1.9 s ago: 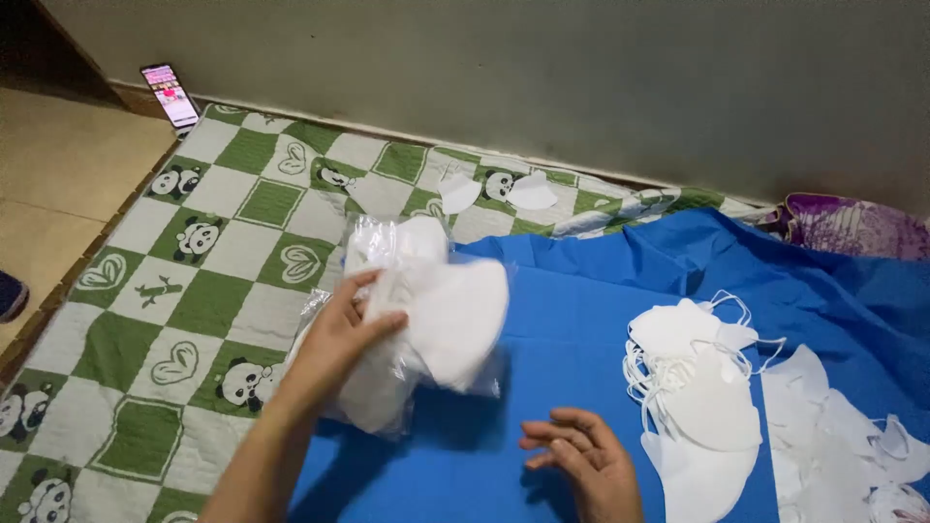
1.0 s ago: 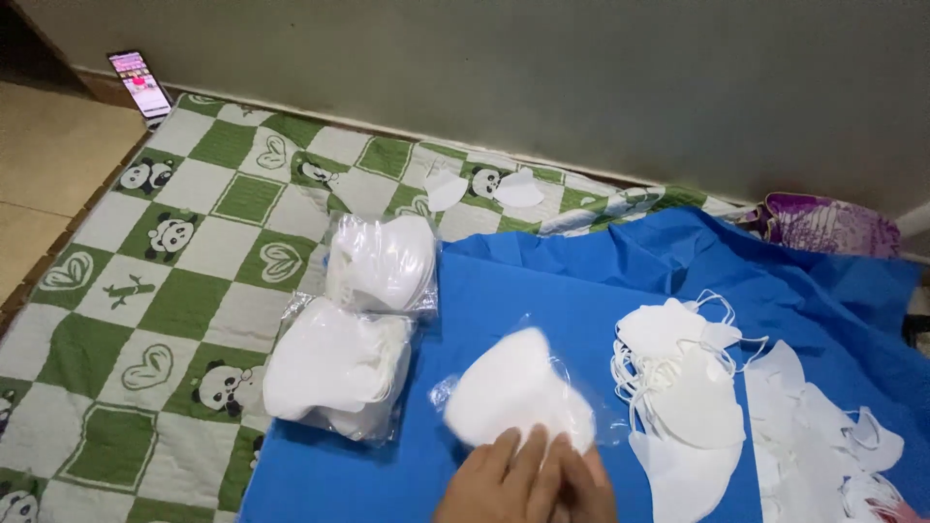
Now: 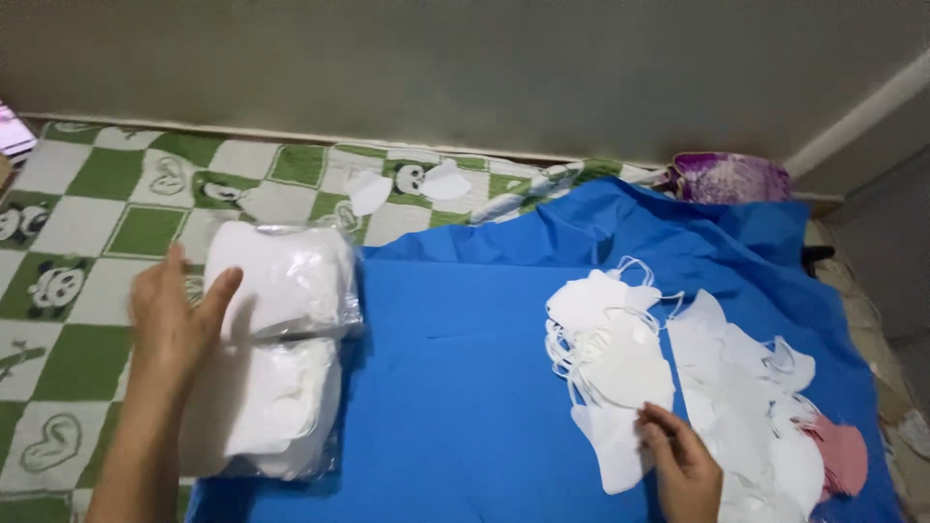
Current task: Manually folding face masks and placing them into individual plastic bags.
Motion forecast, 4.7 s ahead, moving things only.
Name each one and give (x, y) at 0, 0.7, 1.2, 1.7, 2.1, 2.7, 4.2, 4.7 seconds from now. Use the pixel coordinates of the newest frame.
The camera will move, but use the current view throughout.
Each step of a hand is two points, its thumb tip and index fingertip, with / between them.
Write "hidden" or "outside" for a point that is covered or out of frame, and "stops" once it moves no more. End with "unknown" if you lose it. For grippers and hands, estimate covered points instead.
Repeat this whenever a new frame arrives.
white face mask: (613, 445) (657, 402) (511, 425) (487, 391) (507, 387) stops
white face mask: hidden hidden (637, 420) (637, 420) (637, 420) (637, 420) (645, 447) (563, 453)
left hand: (235, 278)/(177, 251) (473, 471)/(465, 428) (457, 426)/(459, 397) (432, 394)/(433, 377) (447, 393)/(443, 358) (458, 399)/(465, 377) (459, 399)/(466, 376) (502, 457)/(521, 392)
right hand: (653, 432)/(650, 414) (670, 426)/(665, 400) (545, 421)/(552, 379) (523, 406)/(517, 370) (654, 430)/(670, 405) (640, 434)/(667, 416) (688, 448)/(690, 444) outside

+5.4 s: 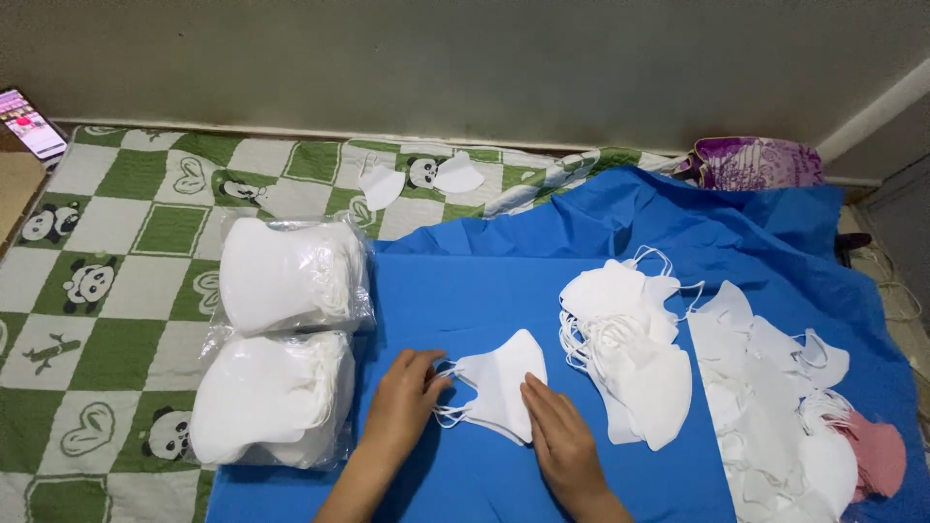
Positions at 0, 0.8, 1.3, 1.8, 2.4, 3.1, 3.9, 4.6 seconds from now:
white face mask: (654, 392) (654, 392) (658, 395) (632, 452) (524, 408) (497, 385) (504, 379) (504, 379)
left hand: (447, 382)/(441, 356) (448, 381)/(432, 362) (450, 379)/(432, 362) (534, 406)/(534, 353) (461, 410)/(459, 401) (434, 391)/(434, 370) (444, 375)/(425, 361) (449, 374)/(424, 357)
right hand: (526, 419)/(521, 386) (679, 405)/(699, 383) (680, 401)/(698, 395) (679, 492)/(665, 477) (569, 425)/(560, 411) (527, 409)/(519, 387) (657, 391)/(685, 376) (692, 415)/(693, 402)

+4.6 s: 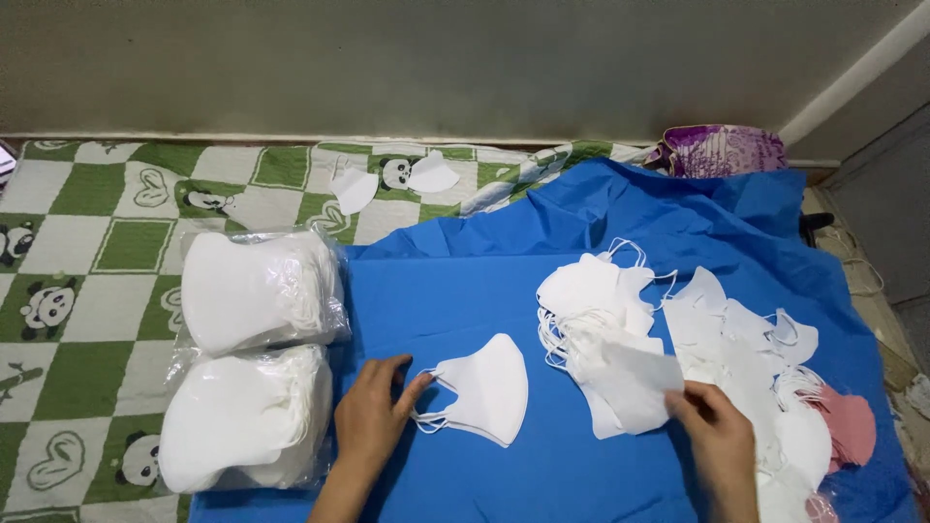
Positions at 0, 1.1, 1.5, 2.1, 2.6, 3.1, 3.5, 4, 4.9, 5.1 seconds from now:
white face mask: (636, 382) (493, 439) (475, 399) (482, 390) (482, 390) (482, 390) (482, 390) hidden hidden hidden
white face mask: hidden (619, 378) (619, 378) (619, 378) (619, 378) (623, 379) (575, 447) (491, 400) (486, 390) (486, 390)
left hand: (429, 378)/(404, 362) (465, 443)/(458, 432) (422, 391)/(414, 372) (429, 381)/(403, 369) (424, 376)/(405, 370) (428, 379)/(408, 369) (525, 417)/(535, 395) (422, 398)/(419, 398) (417, 388)/(400, 367) (416, 386)/(400, 367)
right hand: (671, 403)/(672, 390) (542, 454)/(538, 431) (524, 399)/(520, 374) (617, 381)/(627, 360) (638, 381)/(672, 358) (659, 387)/(667, 378) (642, 476)/(617, 456) (543, 436)/(527, 432) (648, 392)/(665, 370) (621, 399)/(665, 375)

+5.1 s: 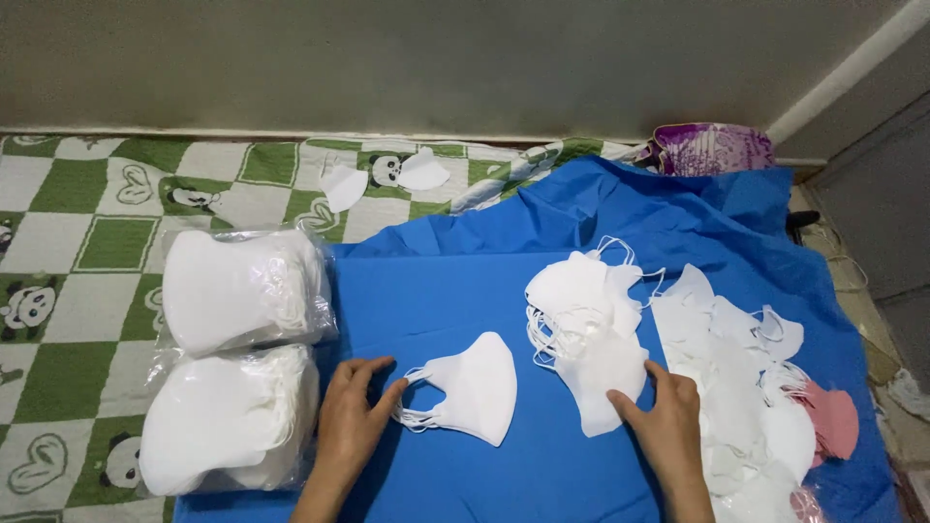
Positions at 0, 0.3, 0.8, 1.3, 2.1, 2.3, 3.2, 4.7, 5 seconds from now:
white face mask: (603, 382) (603, 380) (572, 441) (483, 395) (467, 387) (466, 387) (482, 384) hidden hidden
white face mask: hidden hidden hidden (612, 376) (612, 376) (612, 376) (615, 377) (460, 387) (471, 384)
left hand: (403, 384)/(388, 365) (402, 389)/(389, 368) (447, 418)/(439, 359) (416, 391)/(419, 385) (399, 394)/(402, 372) (401, 394)/(405, 373) (460, 423)/(448, 378) (408, 393)/(410, 376) (423, 390)/(406, 363)
right hand: (610, 392)/(653, 368) (610, 391)/(649, 372) (626, 478)/(602, 462) (537, 433)/(523, 437) (508, 424)/(501, 418) (492, 426)/(500, 418) (645, 390)/(649, 385) (498, 411)/(489, 388) (566, 361)/(563, 339)

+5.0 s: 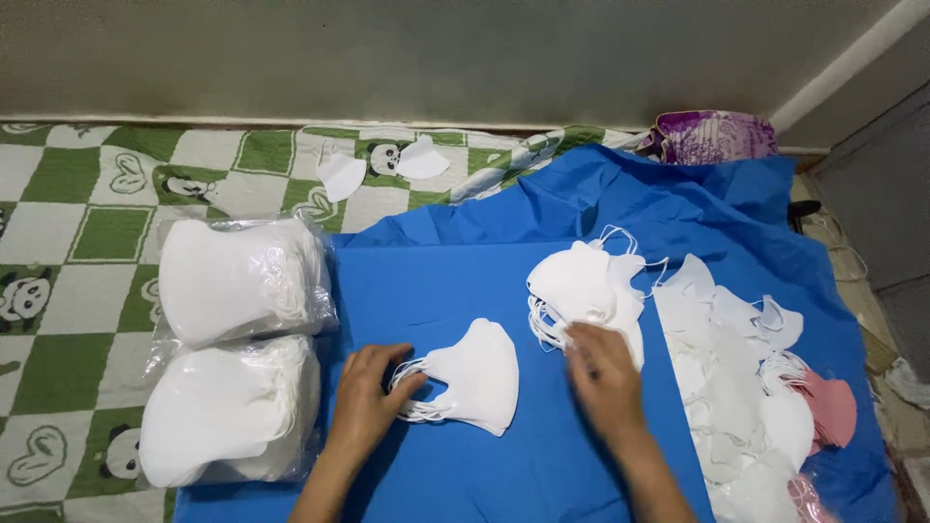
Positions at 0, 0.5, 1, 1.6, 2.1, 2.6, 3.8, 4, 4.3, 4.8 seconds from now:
white face mask: (571, 282) (573, 288) (586, 294) (538, 406) (464, 380) (475, 376) stops
left hand: (424, 380)/(408, 352) (420, 364)/(405, 347) (422, 365)/(409, 348) (472, 424)/(481, 396) (410, 388)/(410, 360) (426, 380)/(400, 353) (413, 365)/(390, 349) stops
right hand: (569, 352)/(566, 330) (570, 288)/(538, 248) (614, 294)/(601, 288) (586, 420)/(577, 407) (507, 393)/(503, 362) (562, 355)/(566, 359) (538, 304)/(547, 275) (553, 282)/(555, 282) (558, 283)/(554, 286) (602, 300)/(587, 263)

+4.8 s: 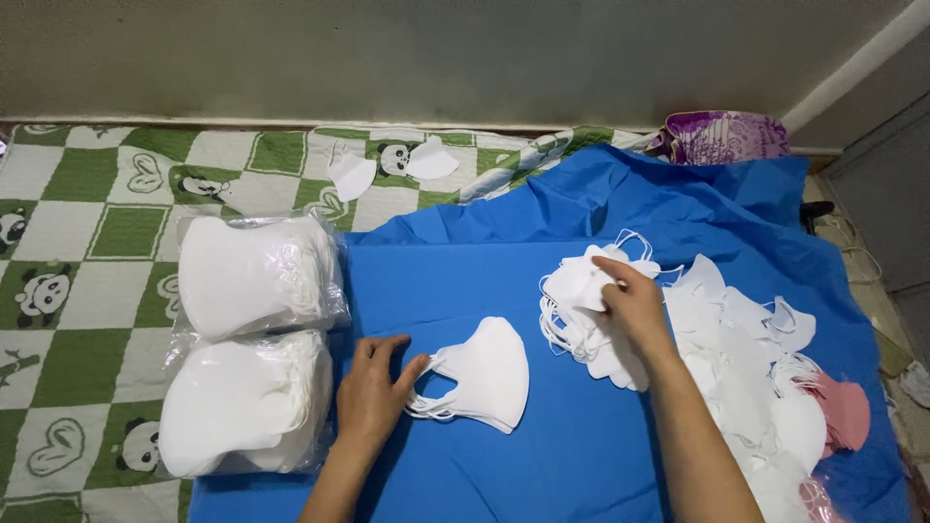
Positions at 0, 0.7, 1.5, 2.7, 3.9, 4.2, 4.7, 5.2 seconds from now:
white face mask: (584, 288) (568, 408) (478, 374) (487, 370) (487, 370) (480, 339) (481, 302) (481, 302)
white face mask: hidden hidden (584, 287) (592, 284) (608, 343) (563, 350) (512, 351) (503, 356)
left hand: (422, 360)/(402, 343) (521, 440)/(533, 396) (428, 383)/(427, 354) (439, 362)/(424, 336) (456, 382)/(452, 342) (453, 342)/(446, 310) (485, 371)/(487, 335) (456, 357)/(457, 344)
right hand: (609, 298)/(595, 261) (611, 409)/(604, 382) (511, 372)/(509, 340) (558, 286)/(559, 269) (633, 363)/(627, 326) (585, 365)/(569, 336) (547, 358)/(538, 330) (540, 362)/(531, 329)

